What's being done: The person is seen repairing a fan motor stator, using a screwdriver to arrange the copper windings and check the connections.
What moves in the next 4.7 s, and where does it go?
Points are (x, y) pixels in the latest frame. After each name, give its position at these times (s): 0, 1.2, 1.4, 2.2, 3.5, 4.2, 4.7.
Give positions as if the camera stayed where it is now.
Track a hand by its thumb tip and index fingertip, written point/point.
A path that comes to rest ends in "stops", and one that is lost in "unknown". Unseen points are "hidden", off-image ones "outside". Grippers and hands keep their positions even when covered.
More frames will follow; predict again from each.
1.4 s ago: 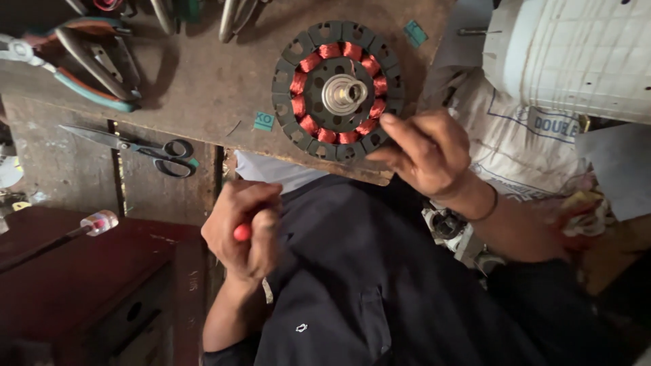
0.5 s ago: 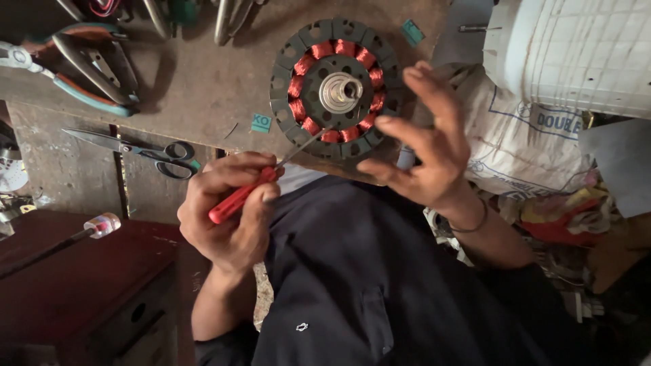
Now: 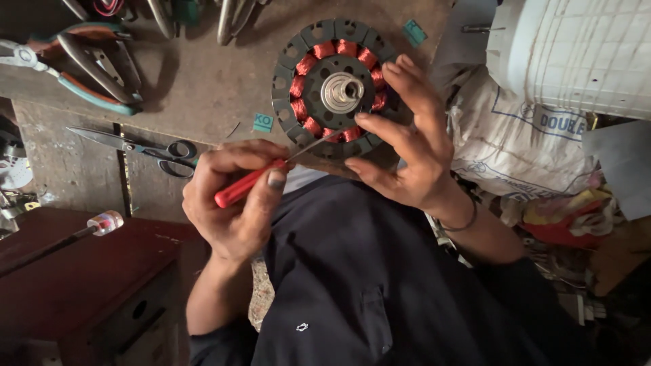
red-handled screwdriver: (275, 170) (289, 212) (293, 205) (282, 165) (245, 120) (300, 152) (221, 132)
left hand: (278, 168)/(260, 164) (308, 235)/(282, 210) (314, 226)/(289, 203) (317, 163)/(326, 122) (295, 152)/(311, 137) (318, 142)/(297, 144) (298, 155)/(321, 130)
right hand: (347, 162)/(361, 116) (321, 164)/(347, 125) (322, 165)/(340, 131) (322, 165)/(339, 135) (326, 171)/(336, 142) (326, 164)/(347, 137) (322, 165)/(340, 141)

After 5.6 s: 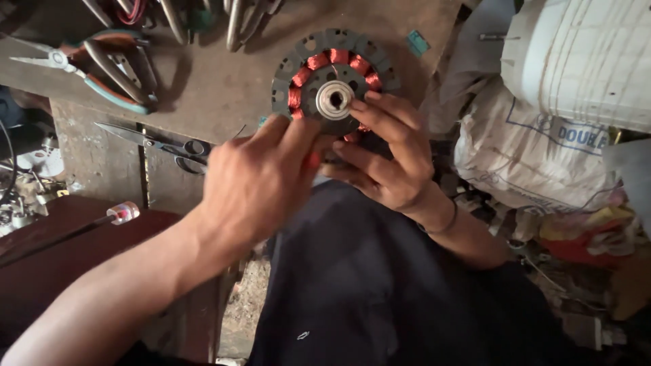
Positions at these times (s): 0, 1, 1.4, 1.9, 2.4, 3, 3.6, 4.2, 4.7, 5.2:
red-handled screwdriver: (303, 160) (207, 191) (191, 195) (208, 190) (201, 201) (266, 183) (273, 183) (274, 181) (277, 181) (234, 203)
left hand: (319, 150)/(310, 130) (271, 157)/(261, 144) (179, 226)/(187, 150) (229, 203)/(209, 160) (240, 163)/(230, 163) (312, 157)/(293, 152) (319, 155)/(301, 147) (321, 152)/(301, 147) (321, 152)/(303, 144) (292, 170)/(269, 166)
right hand: (321, 169)/(339, 141) (319, 170)/(325, 148) (314, 167)/(320, 143) (310, 167)/(330, 135) (311, 166)/(339, 130) (312, 164)/(340, 129) (312, 165)/(340, 130) (314, 165)/(341, 130) (316, 169)/(342, 131) (320, 167)/(358, 123)

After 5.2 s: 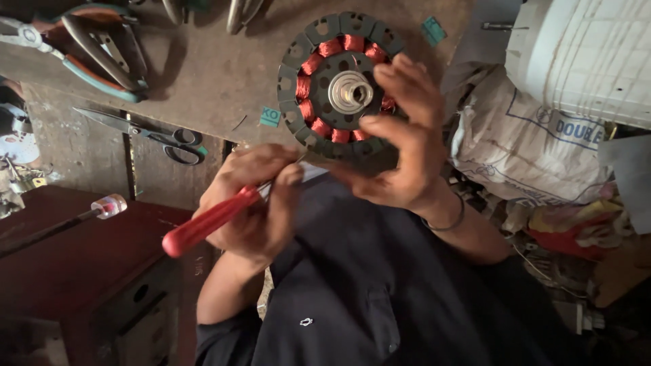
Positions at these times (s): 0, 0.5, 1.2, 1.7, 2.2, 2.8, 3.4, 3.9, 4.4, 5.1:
red-handled screwdriver: (239, 201) (231, 214) (346, 178) (392, 266) (324, 160) (331, 152) (315, 178) (327, 222) (276, 232) (188, 63)
left hand: (301, 166)/(278, 162) (267, 188)/(251, 179) (348, 185)/(341, 168) (391, 243)/(416, 228) (340, 162)/(353, 118) (347, 153)/(348, 124) (340, 171)/(348, 133) (348, 179)/(345, 165) (303, 177)/(291, 179) (333, 56)/(326, 35)
right hand: (327, 163)/(370, 118) (364, 111)/(379, 87) (369, 216)/(379, 201) (354, 170)/(362, 159) (367, 143)/(383, 135) (363, 146)/(375, 134) (369, 180)/(379, 163) (402, 207)/(443, 162) (375, 154)/(377, 137) (319, 26)/(320, 19)

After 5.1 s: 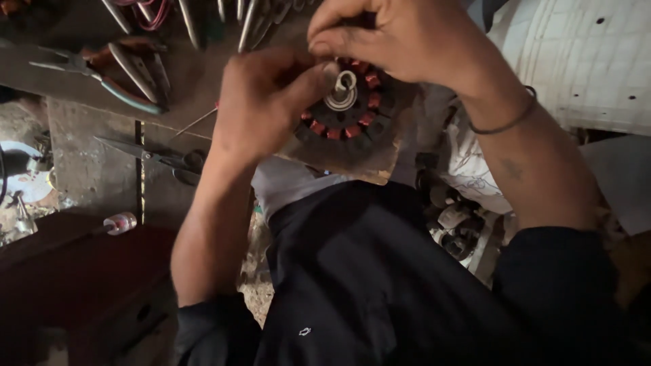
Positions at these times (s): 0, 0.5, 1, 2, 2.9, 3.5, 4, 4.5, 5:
large stator with red copper coils: (341, 97) (342, 93) (341, 95) (374, 65) outside stops
small stator with orange coils: hidden hidden hidden hidden hidden hidden hidden outside (340, 128)
left hand: (326, 65)/(321, 51) (323, 113)/(319, 102) (335, 115)/(332, 98) (405, 47)/(386, 23) (125, 78)/(91, 44) (41, 78)/(17, 58) unknown
right hand: (315, 42)/(316, 39) (357, 110)/(340, 82) (346, 115)/(344, 73) (446, 133)/(459, 119) (347, 148)/(364, 124) (340, 128)/(347, 117) (338, 127)/(342, 121) (340, 134)/(345, 126) (343, 192)/(396, 127)

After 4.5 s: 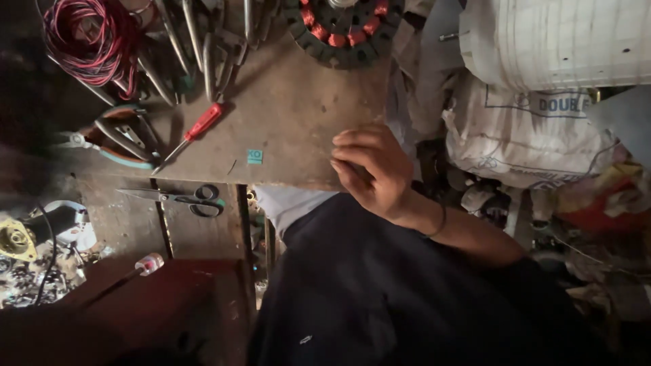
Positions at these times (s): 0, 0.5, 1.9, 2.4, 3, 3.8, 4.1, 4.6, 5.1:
small stator with orange coils: (18, 137) (330, 162) stops
left hand: (179, 215)/(140, 196) (336, 169)/(321, 153) (321, 225)/(314, 218) (351, 164)/(345, 150) (347, 161)/(347, 130) (312, 198)/(304, 186) (354, 201)/(352, 170) (303, 188)/(303, 175) (314, 132)/(315, 113)
right hand: (336, 160)/(339, 152) (349, 217)/(385, 149) (397, 175)/(398, 142) (363, 180)/(363, 127) (356, 171)/(374, 136) (332, 211)/(344, 129) (336, 195)/(344, 130) (326, 211)/(348, 128) (326, 210)/(349, 133)

